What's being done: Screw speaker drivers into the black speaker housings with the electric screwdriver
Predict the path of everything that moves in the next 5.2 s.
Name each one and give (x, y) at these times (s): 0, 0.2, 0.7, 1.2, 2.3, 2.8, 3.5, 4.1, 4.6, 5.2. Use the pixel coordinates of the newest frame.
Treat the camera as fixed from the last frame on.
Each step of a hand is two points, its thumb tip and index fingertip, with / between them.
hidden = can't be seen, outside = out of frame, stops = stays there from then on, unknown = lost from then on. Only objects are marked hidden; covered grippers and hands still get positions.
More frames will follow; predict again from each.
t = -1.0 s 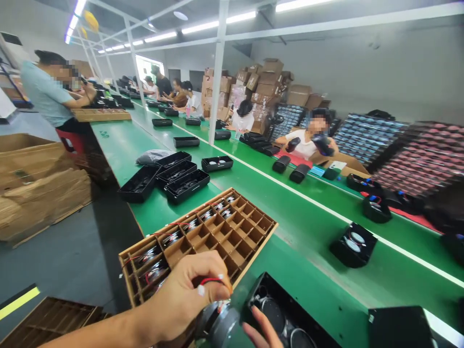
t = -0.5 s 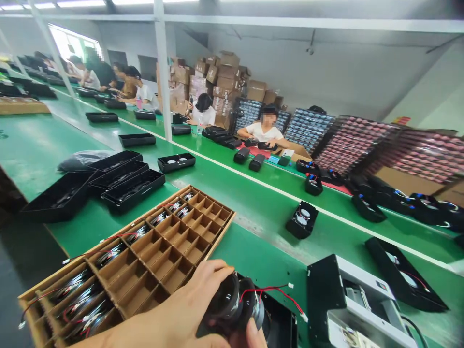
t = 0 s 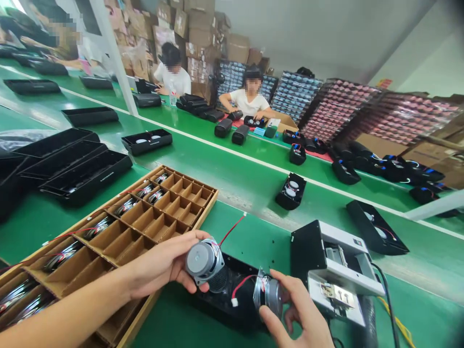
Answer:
silver speaker driver with red wire: (204, 261) (200, 252) (203, 254) (195, 247) (199, 253) (211, 268) (223, 278) (224, 279) (224, 278) (222, 268)
silver speaker driver with red wire: (268, 294) (258, 295) (247, 287) (243, 287) (240, 282) (244, 282) (249, 283) (250, 283) (253, 283) (270, 302)
black electric screwdriver: (367, 321) (367, 321) (367, 321) (367, 321) (367, 321) (367, 321) (367, 321) (367, 321) (367, 321) (377, 342)
left hand: (204, 237)/(211, 245) (201, 228)/(211, 238) (204, 262)/(216, 245) (197, 249)/(211, 241) (201, 253)/(209, 241) (205, 278)/(221, 260) (215, 289)/(224, 281) (219, 289)/(225, 278) (217, 288)/(223, 280) (263, 337)/(269, 306)
right hand: (264, 308)/(272, 278) (260, 308)/(259, 283) (255, 299)/(247, 278) (252, 301)/(245, 280) (249, 292)/(244, 273) (237, 287)/(232, 293) (253, 304)/(248, 295) (253, 303)/(247, 295) (252, 303)/(247, 293) (370, 314)/(375, 322)

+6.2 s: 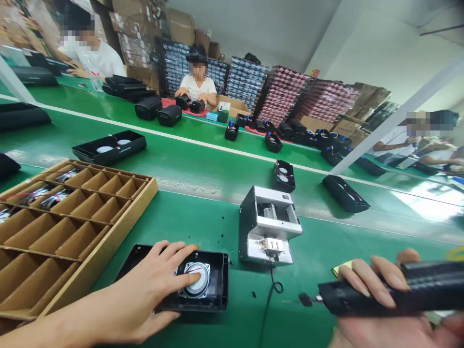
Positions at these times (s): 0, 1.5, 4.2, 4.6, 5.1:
black electric screwdriver: (395, 291) hidden (365, 250) (368, 236) (365, 252)
left hand: (165, 301)/(199, 279) (173, 316)/(205, 278) unknown

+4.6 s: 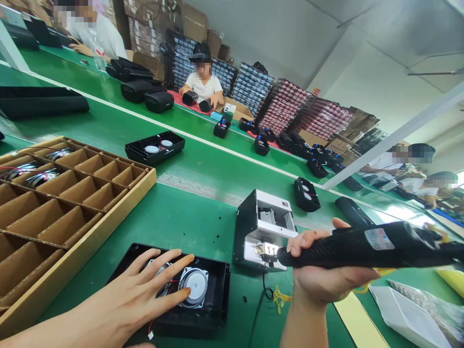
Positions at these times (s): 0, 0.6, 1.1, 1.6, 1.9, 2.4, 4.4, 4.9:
black electric screwdriver: (362, 248) (355, 263) (357, 254) (288, 263) (236, 222) (224, 219) (361, 265) (350, 255)
right hand: (409, 293)/(333, 224) (410, 317)/(331, 229) (402, 302)/(325, 227) (336, 262)/(309, 224) (266, 238)/(218, 198) (249, 235)/(208, 204) (434, 315)/(349, 231) (412, 302)/(330, 230)

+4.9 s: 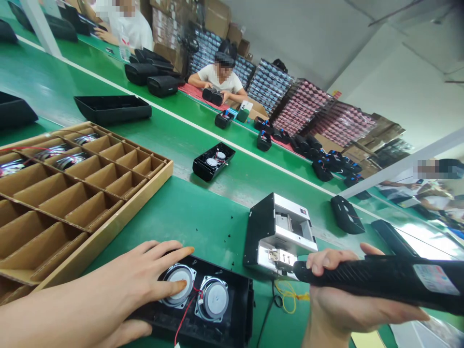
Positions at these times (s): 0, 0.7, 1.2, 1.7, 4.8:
black electric screwdriver: (384, 277) (282, 229) (245, 224) (230, 227) hidden
left hand: (138, 311)/(187, 284) (139, 331)/(190, 286) (147, 326)/(190, 288) (147, 322)/(192, 287) (115, 330)/(182, 293)
right hand: outside/(359, 246) (303, 241)/(253, 204) (258, 236)/(227, 206) (249, 245)/(213, 215) unknown

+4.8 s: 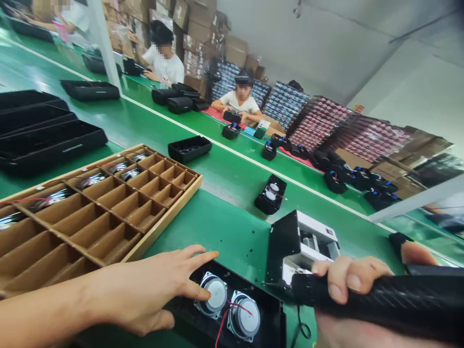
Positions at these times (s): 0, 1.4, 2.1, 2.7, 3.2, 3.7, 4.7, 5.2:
black electric screwdriver: hidden (250, 228) (234, 232) (263, 246) (370, 303) outside (414, 293) outside
empty black speaker housing: (190, 148) (190, 148) (190, 148) (190, 148) (190, 148) (227, 164) (209, 199) (202, 207)
left hand: (160, 320)/(211, 298) (172, 321)/(210, 300) (171, 319)/(209, 298) (186, 297)/(186, 297) (217, 189)/(219, 173) (226, 182)/(221, 177) (202, 232)/(200, 228) outside/(255, 306)

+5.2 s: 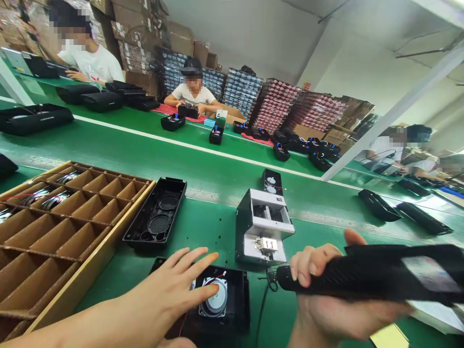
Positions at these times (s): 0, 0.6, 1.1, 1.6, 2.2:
black electric screwdriver: (373, 275) (304, 293) (303, 289) (290, 309) (292, 304)
left hand: (183, 343)/(217, 288) (182, 344)/(214, 295) (185, 341)/(215, 293) (188, 338)/(213, 294) outside/(211, 299)
right hand: (447, 325)/(345, 233) (330, 326)/(275, 259) (345, 336)/(274, 260) (281, 296)/(246, 328) (321, 295)/(278, 329)

